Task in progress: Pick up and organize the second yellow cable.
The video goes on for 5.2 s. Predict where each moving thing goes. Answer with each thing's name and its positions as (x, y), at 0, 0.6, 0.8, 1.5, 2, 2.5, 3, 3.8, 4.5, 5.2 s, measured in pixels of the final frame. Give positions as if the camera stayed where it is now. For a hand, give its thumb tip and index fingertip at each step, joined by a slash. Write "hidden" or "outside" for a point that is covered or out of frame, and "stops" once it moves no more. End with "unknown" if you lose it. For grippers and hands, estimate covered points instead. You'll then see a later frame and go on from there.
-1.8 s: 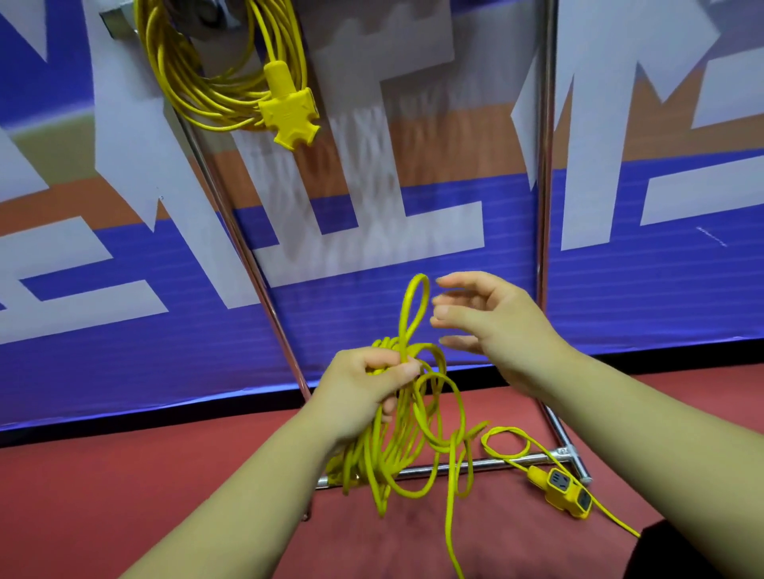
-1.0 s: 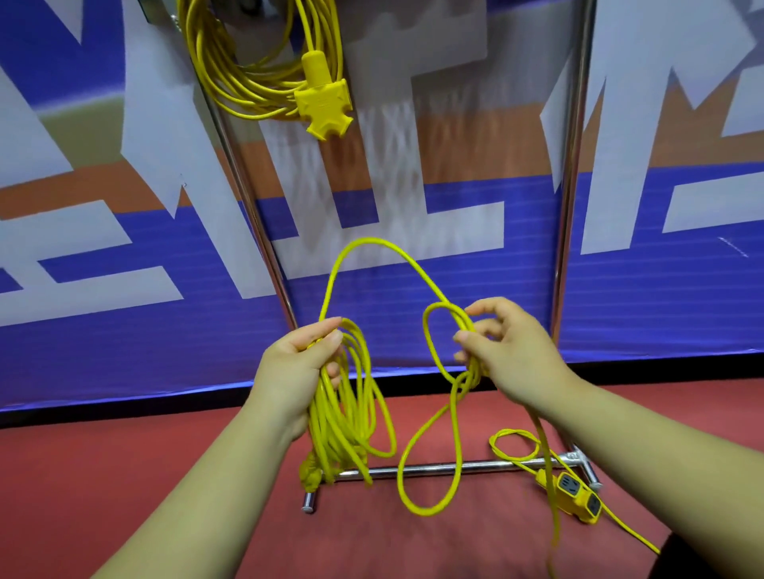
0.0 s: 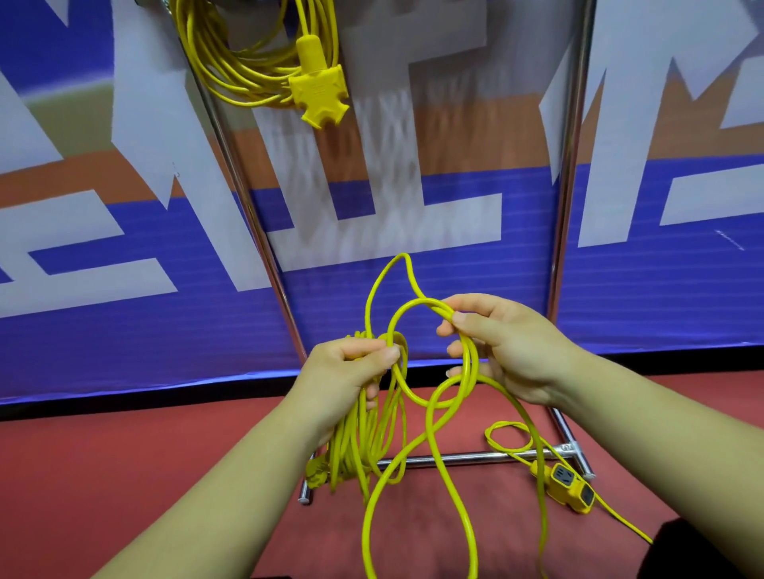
yellow extension cable: (368, 418) (370, 409) (374, 406) (370, 410) (381, 419) (376, 415) (383, 424) (393, 416) (380, 401) (364, 389)
left hand: (396, 349)/(395, 347) (379, 337)/(379, 334) (376, 328)/(376, 325) (373, 331)/(374, 332) (399, 340)/(398, 340) (382, 339)/(388, 336) (421, 374)/(417, 373) (418, 351)/(420, 352) (409, 325)/(409, 331) (352, 311)/(357, 331)
right hand: (451, 317)/(438, 309) (499, 432)/(489, 403) (486, 469)/(473, 437) (481, 356)/(480, 346) (441, 353)/(449, 317) (492, 306)/(501, 289) (499, 288)/(510, 272) (462, 330)/(450, 320) (440, 384)/(440, 379) (507, 299)/(495, 293)

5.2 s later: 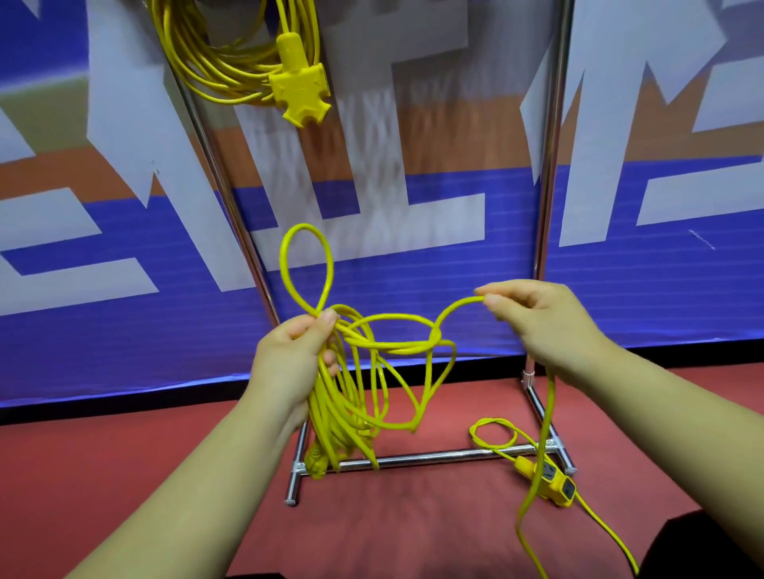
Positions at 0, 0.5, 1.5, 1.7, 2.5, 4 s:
yellow extension cable: (346, 388) (323, 384) stops
left hand: (334, 311)/(339, 331) (305, 309)/(316, 323) (293, 305)/(301, 321) (290, 305)/(298, 323) (293, 312)/(301, 325) (307, 307)/(312, 327)
right hand: (487, 297)/(475, 292) (479, 369)/(485, 358) (461, 354)/(453, 338) (486, 366)/(480, 351) (469, 344)/(457, 338) (450, 389)/(454, 360)

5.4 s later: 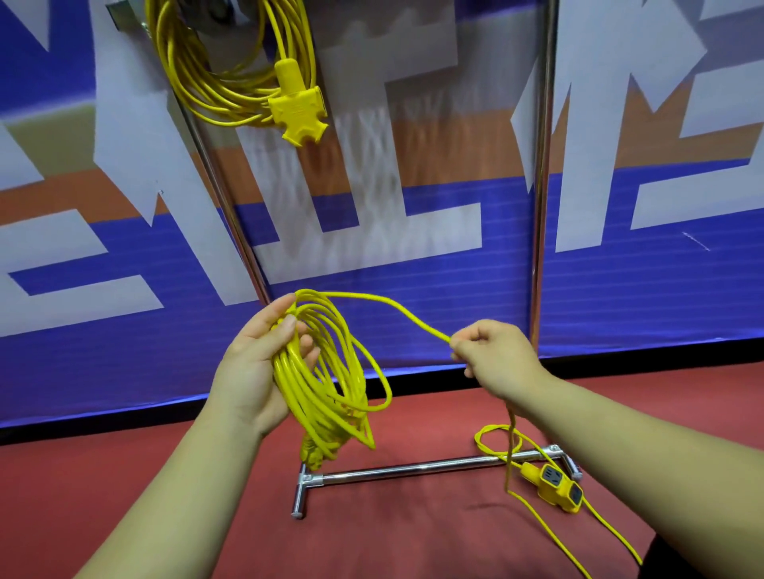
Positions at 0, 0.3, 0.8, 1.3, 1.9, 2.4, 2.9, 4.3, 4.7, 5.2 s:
yellow extension cable: (325, 376) (339, 431) (339, 381) (321, 400) (316, 392) (373, 404) (385, 381) (351, 367) (349, 410) (400, 452)
left hand: (301, 320)/(303, 295) (349, 333)/(360, 340) (313, 300)/(322, 303) (308, 333)/(304, 308) (309, 330)/(306, 305) (385, 358)/(385, 327) (376, 331)/(375, 291) (319, 311)/(328, 293) (366, 357)/(379, 348) (455, 401)/(459, 393)
right hand: (460, 346)/(456, 350) (410, 354)/(401, 345) (424, 380)/(423, 364) (468, 327)/(464, 331) (435, 401)/(394, 397) (405, 365)/(399, 362) (449, 381)/(457, 369) (464, 374)/(467, 361) (430, 339)/(443, 326) (431, 314)/(447, 302)

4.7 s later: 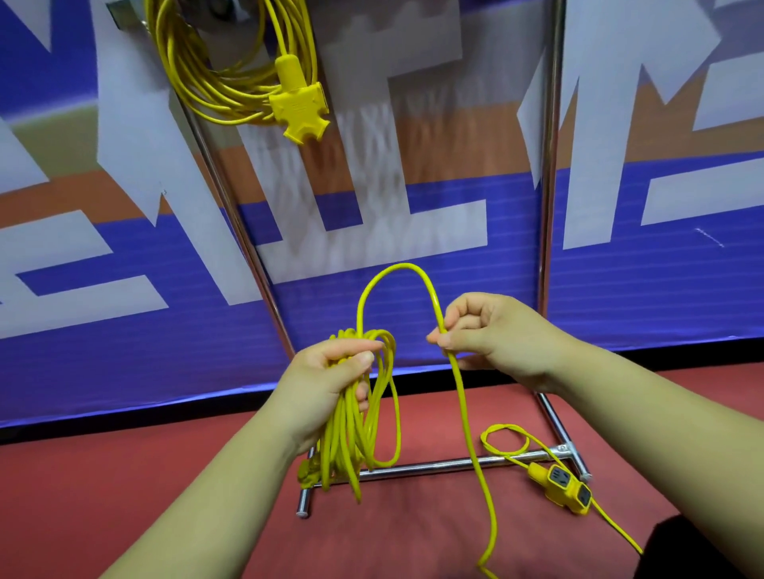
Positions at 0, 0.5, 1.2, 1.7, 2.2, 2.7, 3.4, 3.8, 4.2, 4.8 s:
yellow extension cable: (352, 412) (403, 455) (385, 385) (350, 393) (346, 407) (331, 377) (284, 396) (298, 410) (379, 428) (426, 416)
left hand: (369, 358)/(383, 348) (460, 403)/(464, 395) (372, 311)/(387, 308) (331, 313)/(346, 309) (338, 335)/(343, 316) (301, 313)/(292, 286) (230, 323)/(226, 319) (287, 339)/(284, 324) (384, 363)/(392, 353) (446, 375)/(438, 335)
right hand: (434, 339)/(447, 326) (435, 314)/(452, 302) (423, 398)/(433, 376) (387, 384)/(396, 370) (474, 323)/(472, 331) (465, 446)/(453, 446) (451, 480)/(440, 462) (408, 416)/(389, 411) (402, 367)/(382, 355) (443, 320)/(456, 317)

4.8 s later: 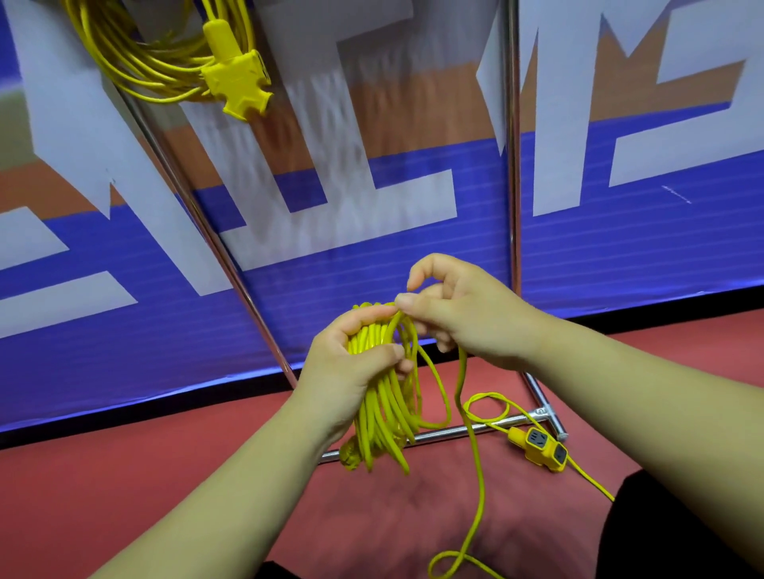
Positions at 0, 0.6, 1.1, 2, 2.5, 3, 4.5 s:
yellow extension cable: (384, 394) (320, 360) (303, 393) (339, 391) (284, 393) (281, 394) (342, 374)
left hand: (404, 352)/(396, 312) (308, 310)/(298, 267) (313, 363)/(299, 294) (317, 321)/(333, 289) (252, 323)/(262, 305) (258, 332)/(262, 301) (327, 302)/(344, 298)
right hand: (395, 297)/(409, 293) (399, 377)/(399, 357) (392, 301)/(383, 293) (394, 309)/(408, 313) (411, 369)/(414, 355) (402, 346)/(406, 335) (392, 373)/(400, 347)

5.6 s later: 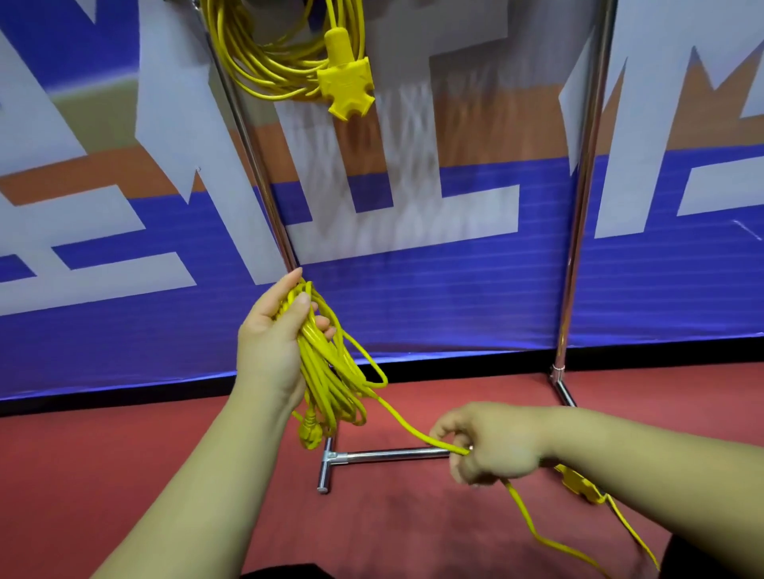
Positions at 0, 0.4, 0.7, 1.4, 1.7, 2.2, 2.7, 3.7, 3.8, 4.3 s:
yellow extension cable: (326, 364) (300, 375) (314, 386) (431, 405) (468, 408) (446, 364) (403, 374) (387, 387) (395, 404) (447, 412)
left hand: (307, 296)/(301, 270) (263, 300)/(256, 284) (297, 311)/(295, 293) (429, 339)/(440, 319) (505, 375)/(477, 312) (440, 319)/(431, 260) (393, 317)/(389, 267) (412, 342)/(427, 331) (428, 348)/(435, 332) (497, 359)/(498, 354)
right hand: (462, 477)/(436, 456) (508, 502)/(484, 490) (479, 416)/(465, 409) (466, 345)/(462, 343) (487, 315)/(490, 307) (534, 348)/(535, 332) (507, 307)/(517, 301) (495, 308)/(489, 293) (491, 299)/(487, 281) (499, 281)/(494, 263)

